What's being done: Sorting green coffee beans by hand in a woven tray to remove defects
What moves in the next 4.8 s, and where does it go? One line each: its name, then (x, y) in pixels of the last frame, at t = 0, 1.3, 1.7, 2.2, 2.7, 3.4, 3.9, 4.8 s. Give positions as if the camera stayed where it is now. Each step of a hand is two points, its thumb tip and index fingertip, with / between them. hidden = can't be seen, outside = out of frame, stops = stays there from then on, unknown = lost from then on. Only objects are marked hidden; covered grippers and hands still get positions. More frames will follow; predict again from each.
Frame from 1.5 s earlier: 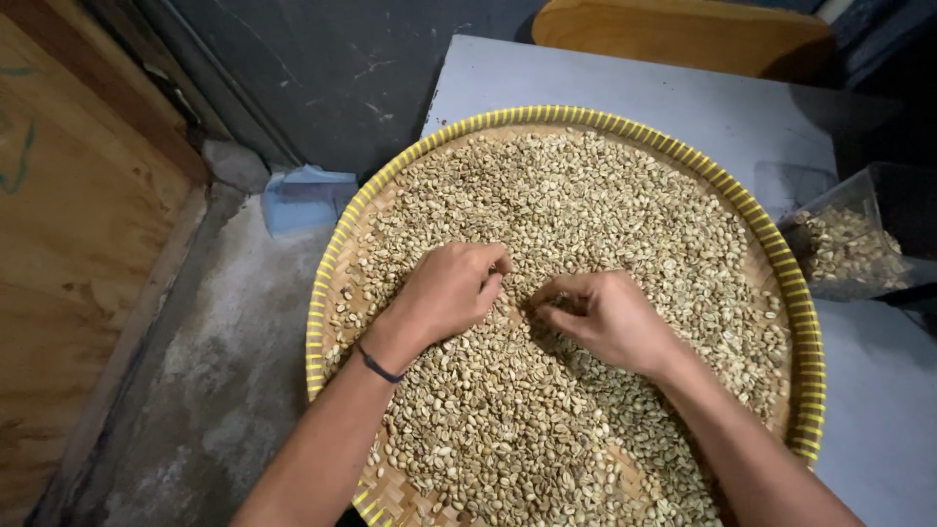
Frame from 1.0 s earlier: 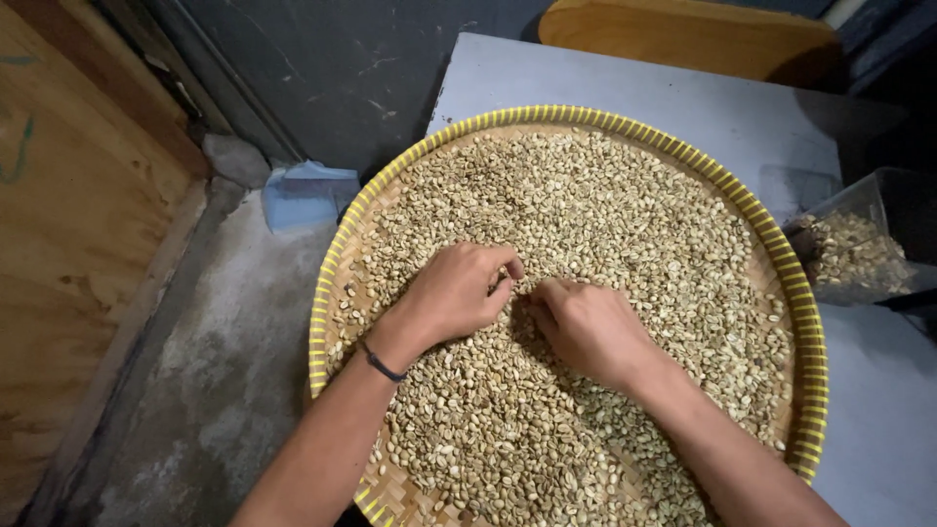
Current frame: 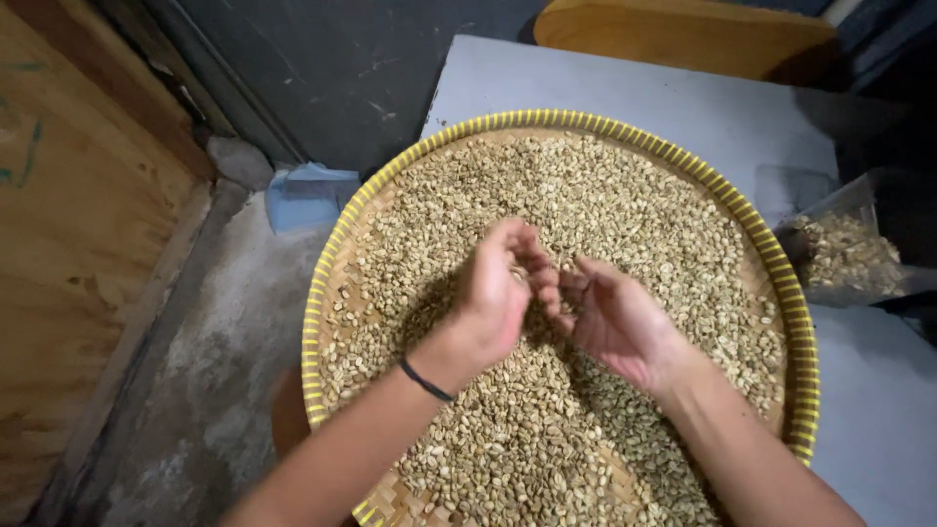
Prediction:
green coffee beans: (553, 319) (446, 418) (469, 399) (565, 361) (596, 344) (574, 339) (577, 334) (573, 331)
left hand: (521, 221)/(539, 237) (507, 442)/(482, 377) (535, 417)/(520, 352) (543, 353)/(521, 285) (551, 306)/(526, 267) (538, 296)/(541, 244) (555, 299)/(556, 234) (534, 290)/(577, 261)
right hand: (581, 254)/(551, 273) (622, 216)/(629, 254) (694, 268)/(681, 212) (548, 348)/(586, 280) (499, 392)/(507, 321) (593, 326)/(591, 262) (665, 392)/(634, 387) (605, 311)/(600, 304)

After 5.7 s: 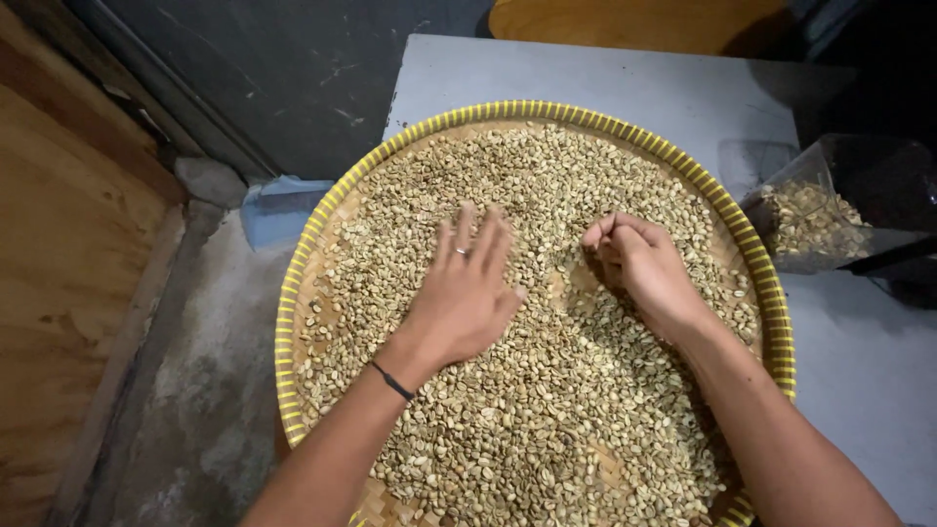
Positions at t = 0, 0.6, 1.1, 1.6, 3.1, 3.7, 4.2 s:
left hand: (522, 285)/(505, 234) (456, 247)/(480, 243) (500, 267)/(498, 264) (500, 254)/(510, 256) (468, 253)/(485, 257) (504, 285)/(503, 289) (478, 236)/(485, 251)
right hand: (605, 240)/(570, 241) (557, 278)/(548, 275) (550, 272)/(535, 257) (560, 259)/(562, 264) (538, 285)/(542, 285) (538, 276)/(524, 272) (535, 280)/(536, 273)

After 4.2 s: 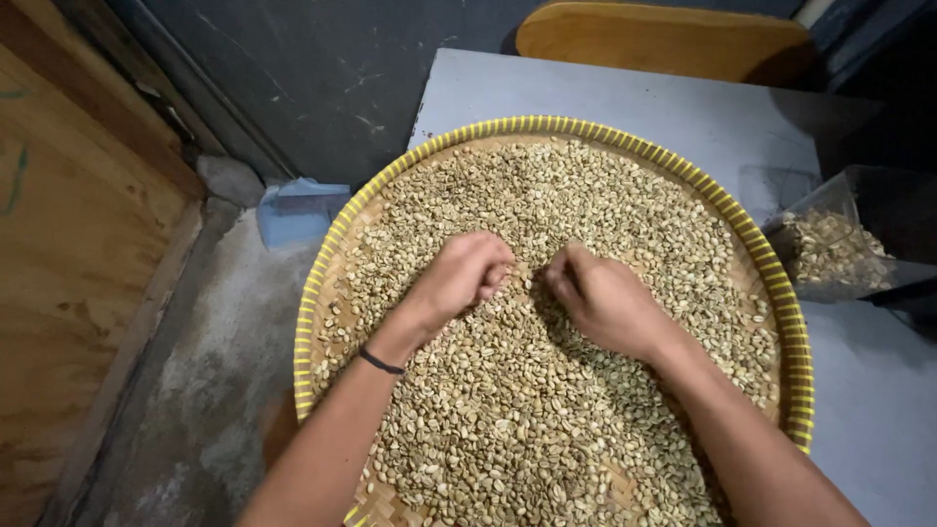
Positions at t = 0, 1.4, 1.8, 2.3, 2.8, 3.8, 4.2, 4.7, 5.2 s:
left hand: (502, 248)/(508, 264) (510, 272)/(515, 270) (499, 277)/(500, 281) (473, 242)/(491, 230) (500, 254)/(500, 239) (487, 260)/(500, 257) (515, 274)/(526, 275) (524, 283)/(524, 290) (481, 215)/(494, 235)
right hand: (555, 295)/(555, 288) (602, 259)/(578, 260) (538, 269)/(523, 259) (531, 273)/(531, 268) (597, 227)/(584, 215) (583, 265)/(566, 261) (569, 280)/(555, 278) (566, 273)/(550, 267) (561, 293)/(553, 295)

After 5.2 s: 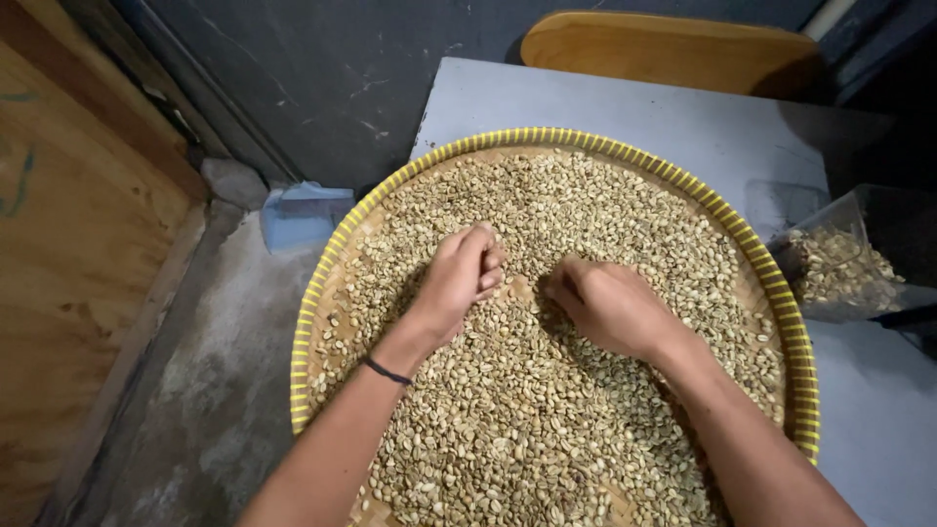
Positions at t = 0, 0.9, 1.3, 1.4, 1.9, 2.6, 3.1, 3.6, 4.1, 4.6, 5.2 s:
left hand: (485, 228)/(497, 248) (469, 253)/(479, 251) (485, 270)/(487, 274) (485, 264)/(485, 271) (459, 224)/(467, 244) (482, 258)/(479, 266) (467, 231)/(468, 250) (461, 300)/(465, 298) (450, 277)/(460, 276) (469, 306)/(464, 310) (461, 242)/(474, 258)
right hand: (565, 307)/(557, 309) (542, 282)/(543, 281) (576, 257)/(561, 252) (572, 253)/(543, 253) (546, 314)/(539, 316) (517, 296)/(504, 276) (543, 288)/(545, 291) (552, 259)/(554, 280) (494, 312)/(492, 306) (554, 258)/(540, 263) (520, 293)/(519, 291)

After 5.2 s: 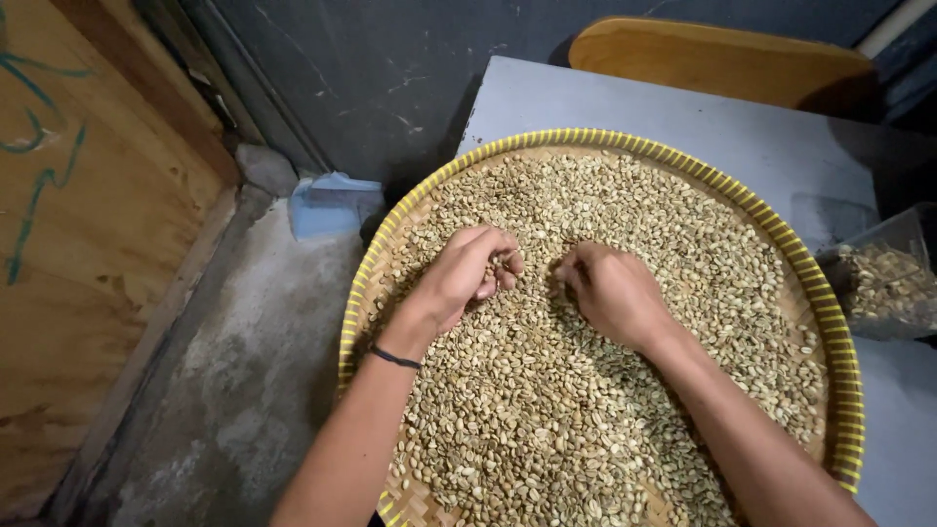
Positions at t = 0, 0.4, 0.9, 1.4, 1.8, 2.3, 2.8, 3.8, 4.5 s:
left hand: (510, 236)/(520, 253) (527, 296)/(534, 296) (516, 246)/(526, 267) (523, 337)/(533, 330) (535, 289)/(532, 298) (519, 257)/(523, 272) (537, 324)/(541, 326) (558, 324)/(570, 315) (597, 337)/(598, 332)
right hand: (561, 290)/(559, 288) (600, 254)/(583, 261) (566, 303)/(562, 308) (595, 283)/(592, 298) (584, 298)/(572, 302) (558, 343)/(549, 344) (615, 296)/(610, 283) (628, 309)/(615, 300) (642, 303)/(649, 313)

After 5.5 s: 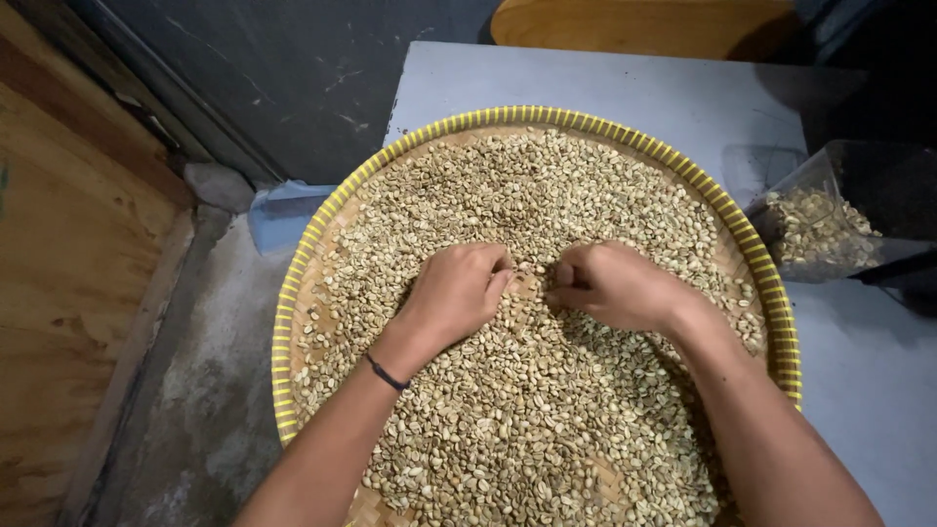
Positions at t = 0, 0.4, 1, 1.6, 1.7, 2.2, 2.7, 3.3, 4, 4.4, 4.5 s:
left hand: (504, 281)/(503, 284) (534, 297)/(544, 293) (514, 286)/(524, 284) (509, 290)/(518, 275) (510, 290)/(521, 264) (503, 296)/(509, 296) (521, 283)/(527, 282) (479, 222)/(479, 239) (513, 281)/(510, 286) (468, 216)/(467, 236) (470, 217)/(472, 233)
right hand: (563, 301)/(558, 304) (583, 256)/(577, 271) (580, 269)/(579, 287) (574, 247)/(575, 260) (583, 253)/(583, 250) (542, 267)/(534, 258) (578, 266)/(569, 266) (547, 286)/(538, 290) (564, 246)/(545, 249) (535, 277)/(539, 278) (549, 269)/(545, 271)

